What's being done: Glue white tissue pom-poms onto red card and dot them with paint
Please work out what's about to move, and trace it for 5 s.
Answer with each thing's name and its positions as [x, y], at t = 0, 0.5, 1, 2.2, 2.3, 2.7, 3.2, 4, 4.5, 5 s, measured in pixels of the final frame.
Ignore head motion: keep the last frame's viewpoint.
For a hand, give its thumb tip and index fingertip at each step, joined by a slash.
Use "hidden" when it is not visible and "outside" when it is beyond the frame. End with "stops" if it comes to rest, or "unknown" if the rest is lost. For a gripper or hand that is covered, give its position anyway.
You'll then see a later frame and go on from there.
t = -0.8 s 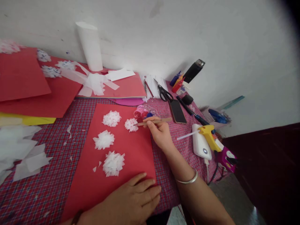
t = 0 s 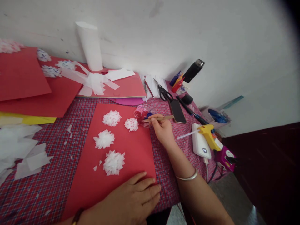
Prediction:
wooden craft stick: [157, 119] [159, 119] [157, 119] [157, 121] [156, 122] [156, 122] [157, 122] [161, 118] [159, 120] [152, 126]
right hand: [153, 118]/[148, 121] [152, 118]/[148, 120] [150, 118]/[147, 120] [148, 120]/[144, 121] [148, 120]/[144, 122] [146, 122]/[142, 123] [147, 122]/[142, 124] [159, 117]/[156, 117] [155, 118]/[150, 120] [147, 123]/[141, 126]

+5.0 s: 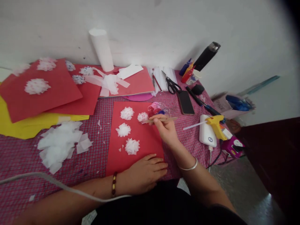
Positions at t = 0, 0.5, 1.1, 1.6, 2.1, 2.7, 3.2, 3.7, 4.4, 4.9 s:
wooden craft stick: [159, 120] [139, 123] [133, 125] [137, 124] [135, 135] [159, 140] [184, 139] [182, 140] [181, 140] [169, 135]
clear flower-shaped paint palette: [158, 111] [158, 111] [158, 111] [158, 111] [158, 111] [158, 111] [158, 111] [154, 112] [153, 100] [112, 125]
left hand: [159, 185]/[169, 173] [158, 182]/[167, 177] [158, 183]/[168, 177] [158, 184]/[169, 175] [157, 186]/[170, 174] [151, 181]/[169, 173] [156, 118]/[153, 117] [163, 105]/[161, 102] [147, 98]/[138, 100] [97, 126]/[88, 129]
right hand: [155, 118]/[150, 120] [134, 123]/[130, 127] [133, 124]/[128, 126] [133, 126]/[127, 126] [133, 141]/[126, 140] [157, 141]/[149, 140] [184, 137]/[177, 136] [183, 138]/[176, 138] [181, 138]/[175, 138] [167, 133]/[162, 133]

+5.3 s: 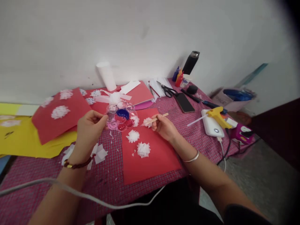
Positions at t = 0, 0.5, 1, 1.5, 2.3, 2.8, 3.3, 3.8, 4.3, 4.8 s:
wooden craft stick: [156, 119] [151, 124] [146, 128] [147, 130] [145, 127] [145, 127] [142, 131] [146, 128] [142, 132] [144, 129]
clear flower-shaped paint palette: [121, 116] [126, 124] [127, 123] [131, 128] [113, 127] [114, 127] [116, 127] [117, 127] stops
left hand: [109, 119]/[105, 121] [115, 121]/[110, 123] [116, 123]/[112, 125] [121, 130]/[116, 132] [105, 132]/[100, 134] [107, 132]/[102, 133] [108, 132]/[104, 132] [109, 132]/[105, 132] [111, 133]/[109, 133] [110, 133]/[106, 132]
right hand: [157, 115]/[153, 119] [151, 120]/[151, 123] [147, 125]/[144, 129] [145, 127]/[143, 131] [146, 124]/[143, 127] [145, 125]/[143, 127] [143, 128]/[141, 129] [146, 126]/[144, 127] [143, 130]/[140, 132] [147, 126]/[144, 128]

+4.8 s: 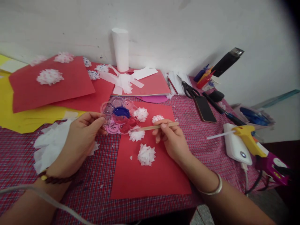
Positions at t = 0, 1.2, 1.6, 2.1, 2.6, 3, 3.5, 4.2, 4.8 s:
wooden craft stick: [155, 127] [151, 129] [159, 128] [155, 130] [161, 124] [166, 124] [150, 132] [164, 123] [155, 125]
right hand: [160, 123]/[155, 125] [155, 128]/[149, 128] [163, 123]/[157, 126] [158, 126]/[153, 130] [161, 122]/[155, 124] [167, 121]/[161, 123] [152, 132]/[145, 131] [166, 120]/[160, 123] [158, 125]/[151, 125]

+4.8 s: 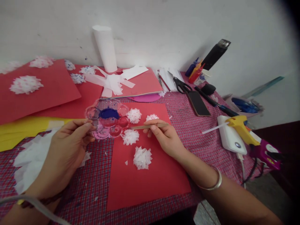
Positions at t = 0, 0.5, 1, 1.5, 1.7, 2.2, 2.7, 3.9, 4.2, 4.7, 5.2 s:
wooden craft stick: [148, 126] [157, 127] [146, 132] [161, 124] [160, 126] [158, 125] [149, 134] [150, 128] [154, 126] [154, 129] [159, 127]
clear flower-shaped paint palette: [108, 117] [110, 118] [114, 120] [110, 119] [110, 119] [111, 119] [115, 122] [108, 118] [108, 118] [110, 119] [111, 120]
left hand: [96, 124]/[91, 122] [97, 125]/[91, 124] [102, 126]/[96, 125] [97, 125]/[93, 123] [97, 126]/[94, 124] [99, 125]/[95, 124] [104, 127]/[98, 126] [94, 125]/[91, 124] [95, 124]/[91, 124] [97, 125]/[93, 125] [99, 125]/[95, 125]
right hand: [151, 126]/[144, 127] [159, 124]/[152, 125] [149, 132]/[142, 131] [162, 120]/[158, 125] [161, 121]/[156, 127] [159, 122]/[153, 126] [150, 132]/[144, 134] [152, 125]/[146, 128] [156, 124]/[151, 126] [156, 124]/[151, 129] [160, 124]/[153, 127]

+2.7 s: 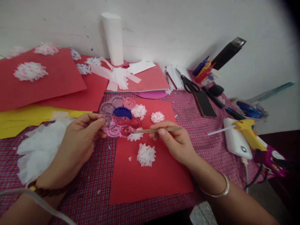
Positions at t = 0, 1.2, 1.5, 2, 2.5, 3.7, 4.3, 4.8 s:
wooden craft stick: [156, 131] [157, 125] [161, 124] [160, 126] [167, 125] [156, 133] [163, 128] [161, 129]
clear flower-shaped paint palette: [120, 116] [113, 112] [114, 112] [115, 113] [117, 114] [117, 114] [117, 115] [121, 117]
left hand: [109, 121]/[103, 120] [100, 118]/[96, 117] [100, 117]/[96, 116] [102, 119]/[98, 118] [105, 118]/[100, 118] [103, 119]/[100, 118] [104, 120]/[100, 119] [108, 121]/[105, 120]
right hand: [158, 129]/[151, 130] [160, 122]/[153, 125] [164, 121]/[158, 123] [163, 121]/[158, 126] [168, 121]/[161, 124] [157, 129]/[151, 135] [164, 123]/[158, 129] [164, 126]/[157, 128]

